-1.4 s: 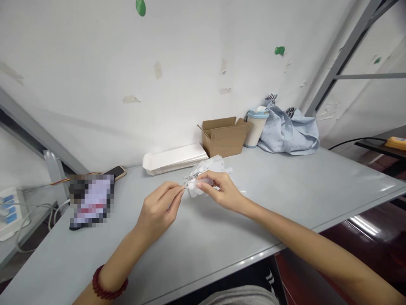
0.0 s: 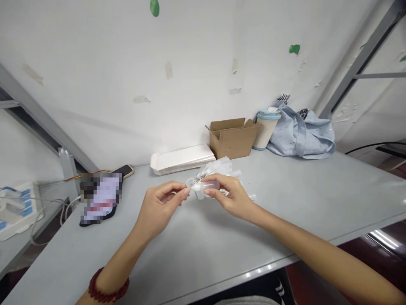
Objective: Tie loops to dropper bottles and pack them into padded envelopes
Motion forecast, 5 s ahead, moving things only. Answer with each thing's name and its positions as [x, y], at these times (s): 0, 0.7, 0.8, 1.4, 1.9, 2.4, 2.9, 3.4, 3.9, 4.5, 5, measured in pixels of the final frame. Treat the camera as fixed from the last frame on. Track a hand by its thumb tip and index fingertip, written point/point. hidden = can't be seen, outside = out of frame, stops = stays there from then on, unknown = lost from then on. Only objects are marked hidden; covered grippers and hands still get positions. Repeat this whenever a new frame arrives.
small translucent dropper bottle: [207, 186] [210, 189] [211, 189] [211, 193] [182, 200] [178, 206] [171, 212] stops
left hand: [189, 191]/[190, 196] [188, 191]/[190, 194] [187, 190]/[189, 193] [191, 193]/[190, 200] [173, 188]/[167, 197] [177, 192]/[175, 195] [182, 186]/[183, 183] [189, 190]/[187, 196] [187, 187]/[185, 190] stops
right hand: [206, 191]/[201, 186] [204, 192]/[200, 186] [204, 192]/[200, 186] [203, 195]/[199, 190] [204, 197]/[202, 191] [208, 189]/[206, 185] [210, 178]/[206, 176] [208, 180]/[204, 181] stops

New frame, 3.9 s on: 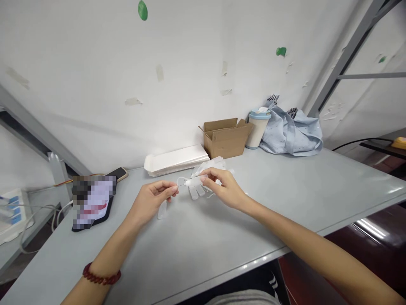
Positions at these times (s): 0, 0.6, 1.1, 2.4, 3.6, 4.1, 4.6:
small translucent dropper bottle: [197, 181] [197, 181] [195, 183] [195, 183] [193, 183] [172, 193] [169, 206]
left hand: [180, 187]/[178, 190] [179, 186]/[179, 189] [179, 187]/[179, 191] [173, 182]/[179, 186] [170, 178]/[173, 187] [166, 177]/[165, 188] [172, 187]/[166, 196]
right hand: [202, 177]/[199, 180] [202, 176]/[198, 180] [201, 178]/[198, 183] [200, 179]/[197, 185] [197, 181]/[198, 188] [191, 201]/[186, 190] [191, 207]/[190, 196]

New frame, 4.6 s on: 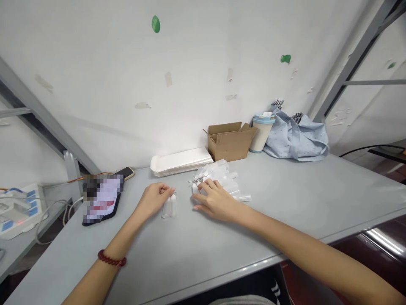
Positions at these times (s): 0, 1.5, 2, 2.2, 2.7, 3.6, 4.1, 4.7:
small translucent dropper bottle: hidden [202, 181] [201, 182] [202, 182] [200, 185] [200, 183] [199, 190] [198, 187]
left hand: [177, 188]/[170, 196] [183, 186]/[183, 193] [186, 189]/[187, 196] [186, 189]/[187, 194] [187, 191]/[188, 200] [189, 195]/[189, 193] [186, 195]/[187, 202] [190, 196]/[189, 195]
right hand: [194, 208]/[194, 197] [203, 178]/[204, 178] [204, 178]/[204, 180] [204, 178]/[204, 180] [203, 180]/[203, 183] [204, 179]/[204, 181] [201, 187]/[202, 188] [202, 184]/[202, 186]

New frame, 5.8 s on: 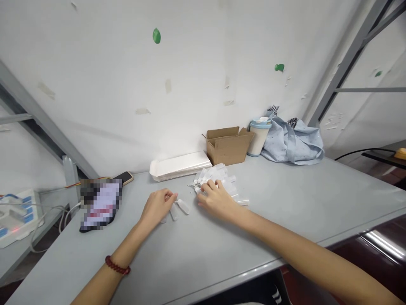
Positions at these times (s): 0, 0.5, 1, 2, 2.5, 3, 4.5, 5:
small translucent dropper bottle: hidden hidden [201, 185] [201, 187] [201, 187] [201, 188] [200, 194] [200, 193]
left hand: [177, 193]/[173, 201] [188, 205]/[189, 212] [184, 193]/[183, 189] [184, 190]/[186, 198] [185, 190]/[186, 200] [186, 190]/[188, 200] [186, 195]/[186, 204] [186, 195]/[187, 203]
right hand: [199, 201]/[201, 197] [201, 198]/[197, 198] [202, 185]/[202, 183] [202, 188]/[200, 185] [202, 188]/[200, 185] [202, 189]/[201, 185] [201, 194]/[200, 195] [201, 194]/[199, 193]

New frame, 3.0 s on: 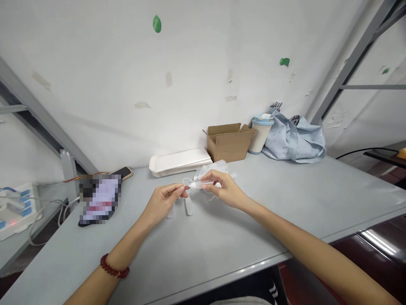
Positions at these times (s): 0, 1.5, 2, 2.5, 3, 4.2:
small translucent dropper bottle: [201, 185] [200, 191] [200, 190] [198, 186] [186, 197] [178, 207]
left hand: [186, 187]/[188, 197] [186, 192]/[186, 200] [186, 191]/[187, 200] [185, 185]/[185, 193] [173, 187]/[166, 199] [179, 185]/[177, 191]
right hand: [203, 186]/[201, 182] [202, 191]/[200, 192] [201, 191]/[200, 190] [200, 188]/[199, 184] [197, 194]/[199, 192] [203, 188]/[201, 185]

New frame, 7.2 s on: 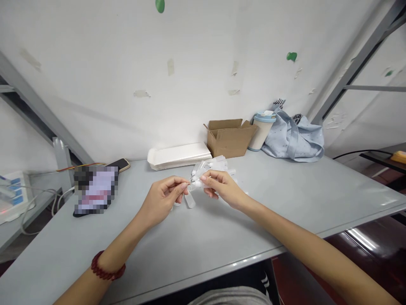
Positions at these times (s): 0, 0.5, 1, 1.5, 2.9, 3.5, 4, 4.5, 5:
small translucent dropper bottle: [204, 184] [204, 184] [203, 189] [203, 191] [200, 185] [172, 180] [172, 207] [172, 208] hidden
small translucent dropper bottle: hidden hidden hidden hidden hidden hidden hidden [202, 175] [204, 186]
left hand: [189, 183]/[190, 188] [187, 184]/[189, 188] [187, 191]/[192, 197] [187, 194]/[193, 200] [185, 188]/[185, 193] [162, 177]/[160, 183] [175, 182]/[170, 190] [178, 180]/[176, 179] [196, 199]/[194, 197]
right hand: [201, 176]/[205, 186] [201, 176]/[206, 186] [200, 180]/[206, 190] [199, 182]/[206, 192] [198, 180]/[200, 189] [200, 185]/[193, 176] [204, 181]/[197, 178] [203, 177]/[197, 178] [195, 188]/[193, 185]

